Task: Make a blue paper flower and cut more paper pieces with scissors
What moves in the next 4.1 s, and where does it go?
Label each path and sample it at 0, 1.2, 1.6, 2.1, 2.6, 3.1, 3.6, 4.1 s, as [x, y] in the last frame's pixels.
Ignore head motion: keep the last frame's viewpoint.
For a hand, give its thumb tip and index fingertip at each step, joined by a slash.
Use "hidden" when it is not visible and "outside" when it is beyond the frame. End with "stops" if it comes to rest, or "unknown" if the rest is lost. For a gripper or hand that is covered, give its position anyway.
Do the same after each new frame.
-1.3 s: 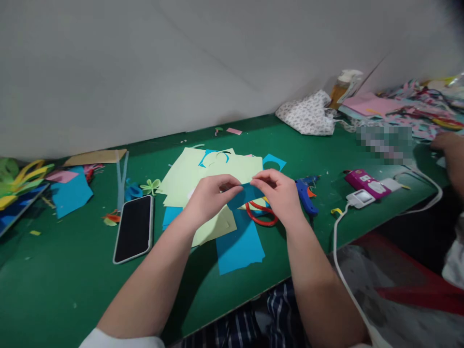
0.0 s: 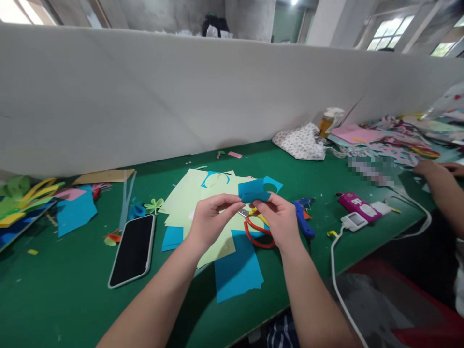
small folded blue paper: [253, 190] [257, 200] [251, 207] [241, 213] [251, 201] [256, 193] [252, 197] [246, 202]
left hand: [243, 206]/[241, 204] [247, 206]/[244, 208] [245, 204]/[242, 205] [234, 195]/[232, 194] [238, 200]/[238, 200] [242, 209]/[243, 204] [239, 204]/[234, 194] [241, 205]/[233, 186]
right hand: [254, 201]/[252, 199] [260, 199]/[261, 205] [258, 198]/[261, 209] [247, 206]/[254, 217] [253, 202]/[264, 216] [261, 198]/[261, 201] [254, 203]/[263, 192] [251, 205]/[254, 202]

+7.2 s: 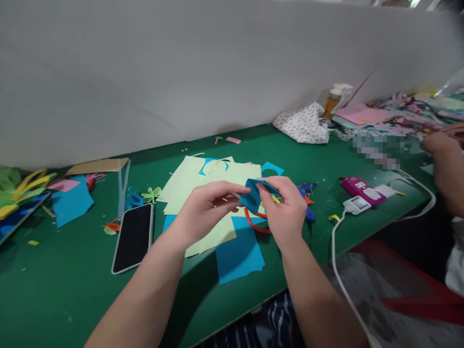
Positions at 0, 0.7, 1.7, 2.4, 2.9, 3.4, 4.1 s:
left hand: [239, 200]/[248, 192] [243, 197]/[243, 195] [246, 195]/[247, 190] [246, 195]/[246, 189] [245, 194]/[246, 194] [247, 198]/[247, 197] [241, 196]/[242, 191]
right hand: [261, 185]/[257, 182] [248, 196]/[250, 186] [255, 189]/[259, 191] [256, 190]/[262, 191] [257, 191]/[259, 189] [255, 194]/[259, 191] [261, 195]/[258, 190]

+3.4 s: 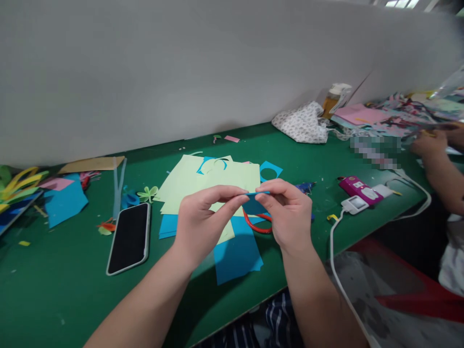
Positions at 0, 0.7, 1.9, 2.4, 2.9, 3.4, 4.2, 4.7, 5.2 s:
small folded blue paper: [254, 203] [258, 201] [244, 203] [245, 202] [255, 197] [251, 200] [253, 203] [253, 206] [254, 207]
left hand: [245, 198]/[246, 197] [240, 196]/[240, 191] [233, 193]/[239, 195] [229, 185]/[240, 183] [242, 198]/[250, 192] [242, 199]/[237, 183] [243, 201]/[242, 184] [244, 200]/[240, 182] [242, 200]/[242, 186]
right hand: [254, 193]/[258, 191] [260, 195]/[257, 189] [253, 200]/[236, 194] [255, 193]/[247, 190] [259, 191]/[250, 185] [251, 195]/[251, 193] [255, 193]/[256, 189] stops

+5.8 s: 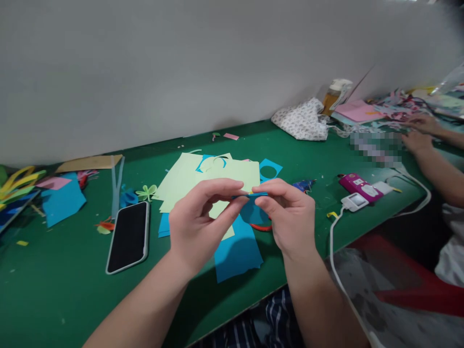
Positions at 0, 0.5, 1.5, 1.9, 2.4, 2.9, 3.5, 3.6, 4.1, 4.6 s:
small folded blue paper: [254, 207] [254, 206] [261, 194] [253, 198] [247, 197] [253, 181] [225, 204] [223, 206] stops
left hand: [242, 200]/[240, 186] [241, 203]/[242, 190] [256, 204]/[253, 173] [249, 195]/[247, 192] [237, 187]/[238, 188] [246, 211]/[259, 205] [215, 198]/[216, 200] [212, 200]/[214, 202] [210, 199]/[211, 200] [218, 208]/[212, 201]
right hand: [254, 195]/[256, 190] [260, 192]/[261, 192] [266, 181]/[265, 183] [257, 184]/[258, 185] [260, 184]/[261, 185] [262, 183]/[259, 196] [232, 204]/[234, 214] [229, 206]/[231, 214] [224, 207]/[232, 215] [228, 205]/[233, 214]

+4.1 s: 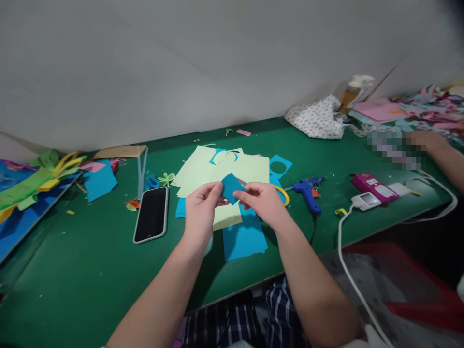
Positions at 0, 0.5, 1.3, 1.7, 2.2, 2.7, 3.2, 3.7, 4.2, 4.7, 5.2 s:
small folded blue paper: [232, 189] [233, 192] [221, 174] [227, 163] [232, 168] [246, 175] [257, 181] [252, 185] [248, 187] [252, 183] [252, 182]
scissors with red and yellow handles: [260, 194] [260, 194] [263, 189] [263, 212] [253, 216] [291, 194] [293, 183] [284, 184] [278, 188] [285, 185] [289, 184]
left hand: [223, 183]/[224, 185] [230, 192]/[224, 187] [228, 185]/[220, 187] [234, 177]/[229, 166] [236, 180]/[237, 170] [249, 186]/[245, 180] [251, 187]/[249, 191] [247, 181]/[244, 185] [244, 181]/[241, 182] [257, 194]/[252, 194] [256, 192]/[252, 175]
right hand: [235, 191]/[242, 200] [239, 190]/[242, 199] [271, 203]/[270, 181] [244, 242]/[258, 190] [235, 254]/[244, 198] [259, 204]/[273, 183] [263, 193]/[277, 175] [255, 197]/[268, 179] [252, 198]/[264, 181] [256, 195]/[270, 179] [260, 192]/[274, 178]

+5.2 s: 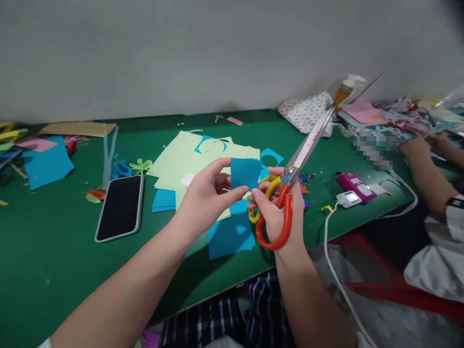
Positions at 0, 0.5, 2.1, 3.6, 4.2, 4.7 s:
small folded blue paper: [245, 175] [217, 155] [218, 158] [220, 158] [221, 154] [222, 153]
scissors with red and yellow handles: [287, 180] [249, 206] [242, 208] stops
left hand: [250, 187]/[246, 167] [229, 172]/[226, 154] [228, 173]/[229, 160] [229, 173]/[229, 155] [227, 172]/[225, 152] [225, 170]/[222, 147]
right hand: [254, 188]/[270, 172] [225, 248]/[238, 187] [209, 248]/[229, 195] [231, 246]/[231, 200] unknown

